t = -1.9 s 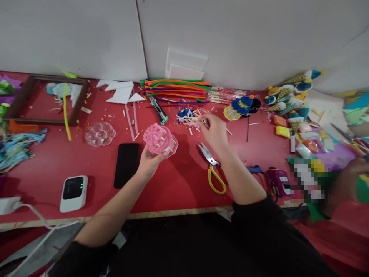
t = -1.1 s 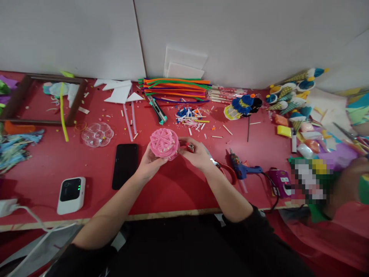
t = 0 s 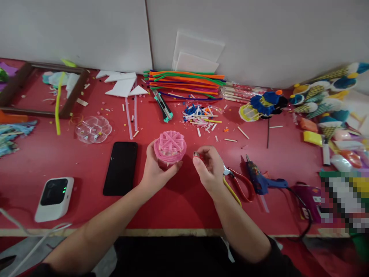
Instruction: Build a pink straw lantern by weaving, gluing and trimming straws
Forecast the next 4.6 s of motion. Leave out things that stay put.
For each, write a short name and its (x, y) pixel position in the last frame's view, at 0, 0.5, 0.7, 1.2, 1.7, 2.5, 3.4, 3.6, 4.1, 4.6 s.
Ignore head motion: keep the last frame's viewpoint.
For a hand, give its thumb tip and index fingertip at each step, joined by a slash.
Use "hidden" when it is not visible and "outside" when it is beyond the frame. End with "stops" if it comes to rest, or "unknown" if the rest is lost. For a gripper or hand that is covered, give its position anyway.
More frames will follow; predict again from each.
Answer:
pink woven lantern: (170, 148) (167, 146) (170, 151) (177, 154) (178, 154) (179, 153) (178, 157) (175, 155) (168, 149) (167, 149)
small red lighter: (197, 156) (209, 153) (204, 161) (200, 165) (195, 169) (195, 169) (196, 165) (200, 162) (205, 150) (200, 158)
left hand: (180, 163)/(161, 143) (171, 162)/(167, 146) (180, 164)/(167, 143) (185, 169)/(165, 147) (184, 169)/(165, 148) (182, 168)/(167, 146) (190, 177)/(177, 154) (187, 170)/(170, 148) (181, 162)/(164, 145) (181, 161)/(164, 146)
right hand: (190, 159)/(195, 157) (200, 158)/(207, 153) (195, 163)/(205, 160) (192, 168)/(205, 168) (190, 171)/(205, 174) (190, 171)/(205, 174) (188, 172)/(197, 166) (196, 166)/(199, 161) (200, 152)/(199, 151) (194, 162)/(192, 158)

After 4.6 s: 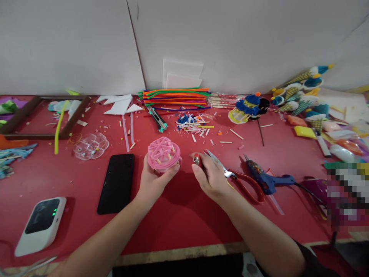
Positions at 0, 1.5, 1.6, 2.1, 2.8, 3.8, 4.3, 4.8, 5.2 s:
pink woven lantern: (164, 155) (159, 154) (159, 154) (164, 155) (164, 156) (162, 155) (166, 155) (171, 161) (174, 161)
small red lighter: (197, 160) (196, 173) (196, 173) (200, 170) (203, 170) (206, 162) (202, 157) (197, 172) (198, 173)
left hand: (178, 165)/(161, 153) (166, 161)/(166, 157) (166, 160)/(167, 159) (178, 166)/(161, 152) (178, 166)/(161, 151) (179, 164)/(162, 151) (180, 167)/(162, 153) (187, 173)/(161, 160) (188, 173)/(164, 161)
right hand: (192, 165)/(190, 161) (191, 177)/(192, 170) (193, 177)/(191, 170) (203, 172)/(196, 171) (206, 171)/(197, 171) (204, 154)/(198, 160) (202, 158)/(201, 159) (194, 176)/(196, 174) (192, 176)/(198, 175)

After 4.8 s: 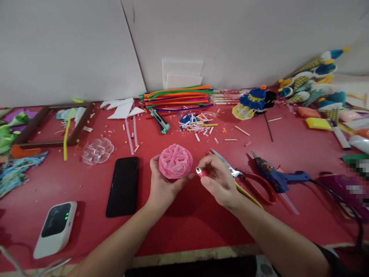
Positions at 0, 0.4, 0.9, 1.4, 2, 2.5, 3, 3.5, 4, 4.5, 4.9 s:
small red lighter: (202, 172) (204, 174) (203, 170) (201, 171) (202, 169) (212, 154) (208, 153) (207, 154) (210, 155) stops
left hand: (192, 173)/(165, 161) (193, 174)/(168, 162) (193, 177)/(169, 157) (191, 175)/(169, 154) (190, 174)/(168, 155) (190, 174)/(168, 158) (191, 176)/(172, 154) (185, 169)/(163, 152) stops
right hand: (199, 177)/(201, 175) (197, 177)/(203, 175) (198, 175)/(203, 173) (196, 175)/(202, 173) (196, 171)/(204, 171) (202, 156)/(209, 158) (204, 158)/(200, 161) (205, 155)/(205, 158) (205, 157)/(207, 163) (204, 159)/(207, 163) (205, 160)/(204, 157)

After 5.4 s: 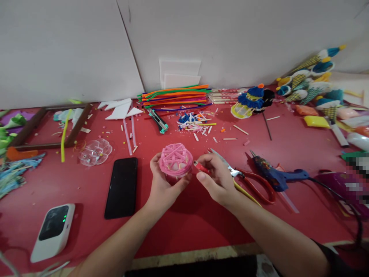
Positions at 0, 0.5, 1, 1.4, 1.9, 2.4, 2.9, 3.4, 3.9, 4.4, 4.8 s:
small red lighter: (201, 168) (200, 162) (203, 173) (200, 175) (198, 177) (203, 161) (212, 162) (202, 172) (202, 171) (199, 174) (198, 176)
left hand: (188, 175)/(164, 157) (185, 175)/(162, 155) (188, 180)/(166, 156) (187, 179)/(165, 156) (188, 179)/(165, 156) (187, 179)/(165, 155) (190, 182)/(172, 158) (191, 178)/(170, 154) (190, 178)/(172, 155) stops
right hand: (195, 171)/(198, 167) (197, 168)/(199, 162) (195, 178)/(203, 175) (195, 180)/(200, 177) (193, 180)/(199, 176) (197, 168)/(203, 166) (197, 167)/(207, 165) (195, 179)/(201, 173) (198, 174)/(204, 175) (196, 179)/(201, 178) (194, 180)/(198, 178)

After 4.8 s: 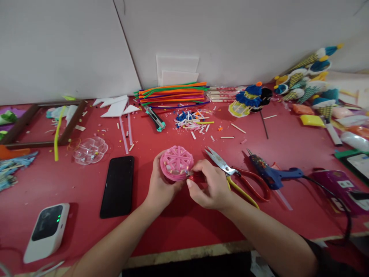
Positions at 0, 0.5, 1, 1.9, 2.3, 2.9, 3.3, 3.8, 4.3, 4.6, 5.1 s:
small red lighter: (195, 175) (201, 166) (198, 177) (196, 176) (203, 170) (201, 172) (198, 172) (197, 174) (201, 166) (202, 173) (205, 177)
left hand: (187, 177)/(170, 154) (189, 176)/(169, 157) (192, 180)/(174, 160) (189, 178)/(170, 157) (190, 179)/(167, 155) (189, 181)/(168, 156) (186, 178)/(171, 159) (187, 177)/(172, 157) (186, 175)/(166, 155) (192, 184)/(172, 156) (193, 185)/(160, 152)
right hand: (190, 180)/(195, 177) (193, 172)/(200, 169) (193, 184)/(197, 175) (189, 179)/(196, 175) (193, 172)/(201, 170) (192, 177)/(200, 174) (192, 177)/(199, 175) (192, 176)/(197, 174) (189, 171)/(201, 166) (191, 176)/(200, 172) (197, 176)/(202, 175)

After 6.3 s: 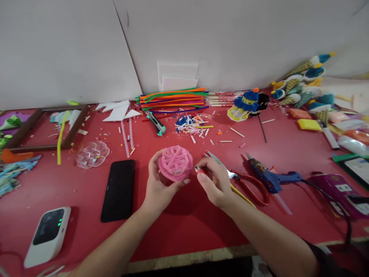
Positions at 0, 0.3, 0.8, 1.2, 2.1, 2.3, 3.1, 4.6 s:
small red lighter: (200, 171) (202, 172) (199, 174) (196, 177) (204, 167) (197, 181) (199, 174) (203, 162)
left hand: (189, 180)/(164, 154) (191, 182)/(168, 156) (187, 181)/(168, 156) (189, 181)/(169, 156) (186, 179)/(175, 157) (189, 181)/(174, 162) (186, 183)/(171, 158) (188, 178)/(175, 161)
right hand: (195, 175)/(197, 175) (197, 176)/(206, 173) (195, 177)/(208, 181) (193, 181)/(208, 185) (194, 170)/(198, 167) (192, 181)/(191, 175) (194, 179)/(209, 182) (193, 169)/(203, 163)

